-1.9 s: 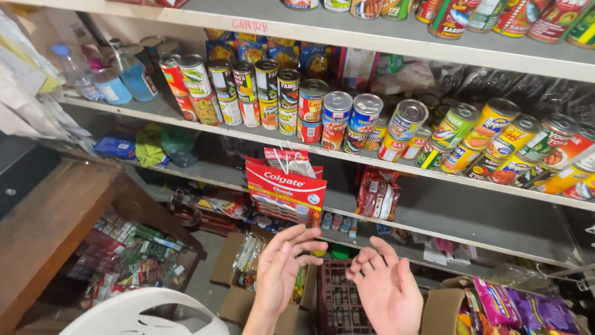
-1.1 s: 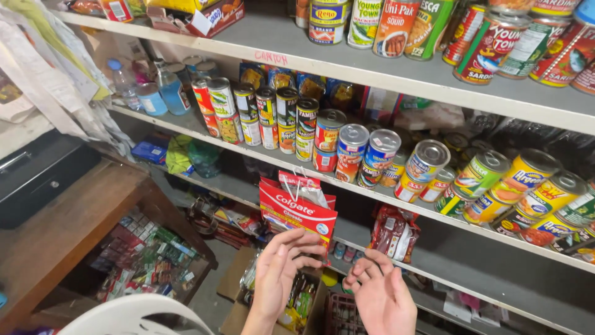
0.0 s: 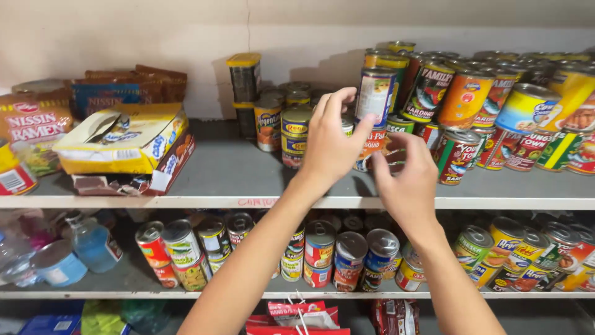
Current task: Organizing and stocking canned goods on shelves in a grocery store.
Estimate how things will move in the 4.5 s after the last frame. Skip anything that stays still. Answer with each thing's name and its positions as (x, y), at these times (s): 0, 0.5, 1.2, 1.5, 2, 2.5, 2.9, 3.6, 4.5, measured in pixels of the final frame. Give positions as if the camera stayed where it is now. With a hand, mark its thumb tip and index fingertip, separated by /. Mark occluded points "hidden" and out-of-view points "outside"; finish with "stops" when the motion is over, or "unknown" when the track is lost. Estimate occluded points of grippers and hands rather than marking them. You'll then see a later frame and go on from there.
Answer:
blue and white can: (376, 96) (375, 96) (372, 99) (355, 107) (363, 154) outside outside outside outside
red-orange Uni Pak squid can: (372, 149) (374, 145) (373, 149) (376, 144) (420, 203) outside outside outside outside
left hand: (371, 116)/(352, 89) (384, 106)/(346, 77) (382, 115)/(351, 90) (369, 122)/(338, 94) (373, 163)/(356, 143) outside/(504, 301) outside outside outside
right hand: (376, 154)/(391, 136) (366, 153)/(390, 118) (362, 158)/(382, 127) (358, 155)/(389, 138) (404, 205)/(443, 180) outside outside unknown

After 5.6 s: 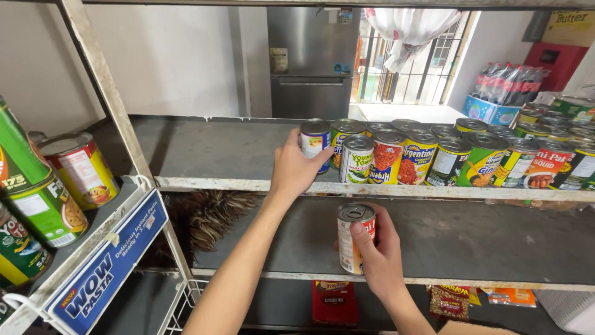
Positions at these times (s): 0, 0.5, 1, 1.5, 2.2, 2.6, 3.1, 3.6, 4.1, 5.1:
red-orange Uni Pak squid can: (356, 238) (350, 225) (330, 165) (323, 152) (327, 158) (326, 158) (327, 159) (330, 158) (330, 158) hidden
left hand: (330, 148)/(309, 131) (329, 141)/(308, 126) (310, 135)/(302, 118) (292, 134)/(302, 123) (297, 136)/(303, 123) (302, 140)/(304, 124) (308, 143)/(310, 124) (288, 137)/(288, 124) (286, 268)/(292, 233) unknown
right hand: (356, 224)/(354, 209) (338, 217)/(348, 196) (315, 160)/(339, 137) (311, 152)/(335, 129) (315, 156)/(339, 136) (320, 171)/(357, 146) (319, 174)/(360, 147) (332, 196)/(356, 171) (367, 275)/(359, 252) outside

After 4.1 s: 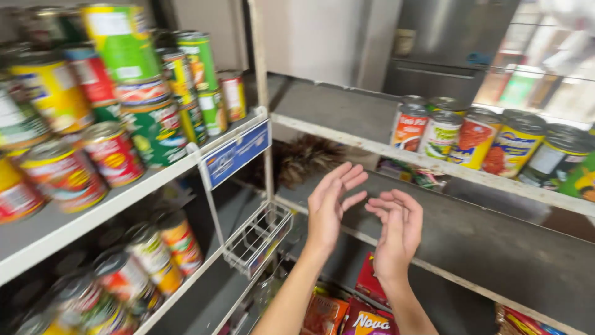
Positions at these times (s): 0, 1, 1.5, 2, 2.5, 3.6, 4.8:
left hand: (336, 180)/(348, 164) outside unknown
right hand: (396, 208)/(396, 192) outside outside outside outside unknown

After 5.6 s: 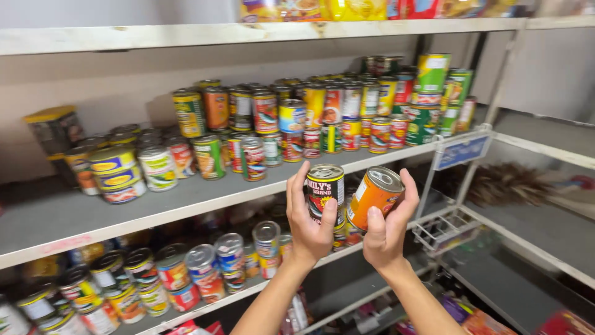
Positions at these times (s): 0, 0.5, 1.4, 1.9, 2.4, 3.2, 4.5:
black Family's sardines can: (324, 195) (537, 206) outside outside (588, 129) outside outside
orange can: (374, 198) outside outside outside outside outside (594, 132)
left hand: (332, 199)/(305, 163) (524, 213)/(489, 167) outside outside/(581, 137) outside/(576, 112) outside (576, 114)/(592, 124)
right hand: (374, 209)/(404, 173) (594, 232)/outside outside outside outside outside (592, 137)/outside

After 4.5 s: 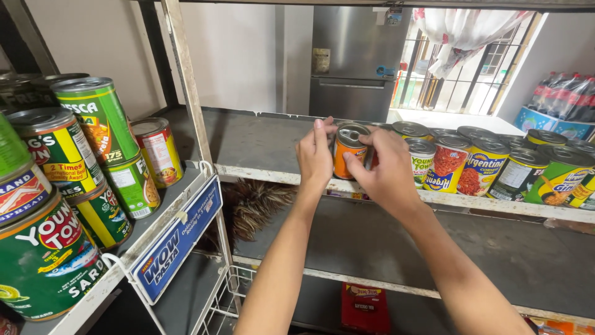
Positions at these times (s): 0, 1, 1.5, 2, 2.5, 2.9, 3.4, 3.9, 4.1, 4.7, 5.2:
orange can: (350, 153) (351, 160) (350, 160) (347, 161) (369, 164) stops
left hand: (318, 121)/(334, 127) (330, 124)/(335, 137) (334, 125)/(330, 121) (327, 128)/(333, 137) (319, 163)/(318, 147) (325, 238)/(322, 212) outside unknown
right hand: (349, 157)/(365, 143) (349, 158)/(362, 142) (349, 162)/(361, 142) (364, 175)/(383, 144) (453, 267)/(479, 249) (492, 332)/(519, 313) outside unknown

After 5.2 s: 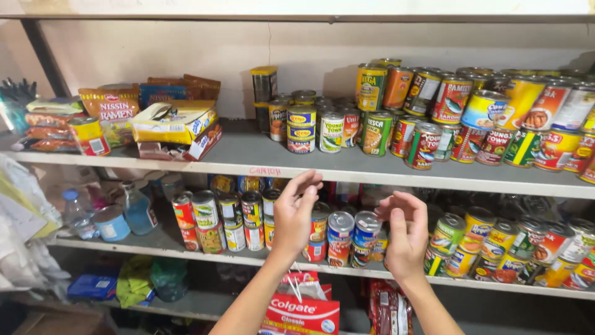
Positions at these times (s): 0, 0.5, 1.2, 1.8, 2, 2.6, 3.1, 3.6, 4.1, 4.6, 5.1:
green and yellow Mega sardines can: (370, 88) (370, 88) (370, 88) (358, 87) (356, 88) (346, 111) (455, 220) outside outside outside outside
green Fresca tuna can: (377, 133) (377, 133) (365, 132) (362, 132) (365, 132) (371, 149) (530, 286) outside outside outside outside
left hand: (312, 189)/(314, 172) (338, 129)/(333, 106) (367, 106)/(349, 78) (367, 103)/(343, 70) (369, 98)/(343, 69) (352, 113)/(339, 96) (440, 197)/(484, 220) outside outside outside outside
right hand: (395, 209)/(395, 195) (364, 141)/(373, 126) (352, 146)/(372, 113) (350, 144)/(374, 114) (354, 142)/(378, 121) (355, 156)/(393, 141) (577, 289)/(590, 257) outside outside outside outside

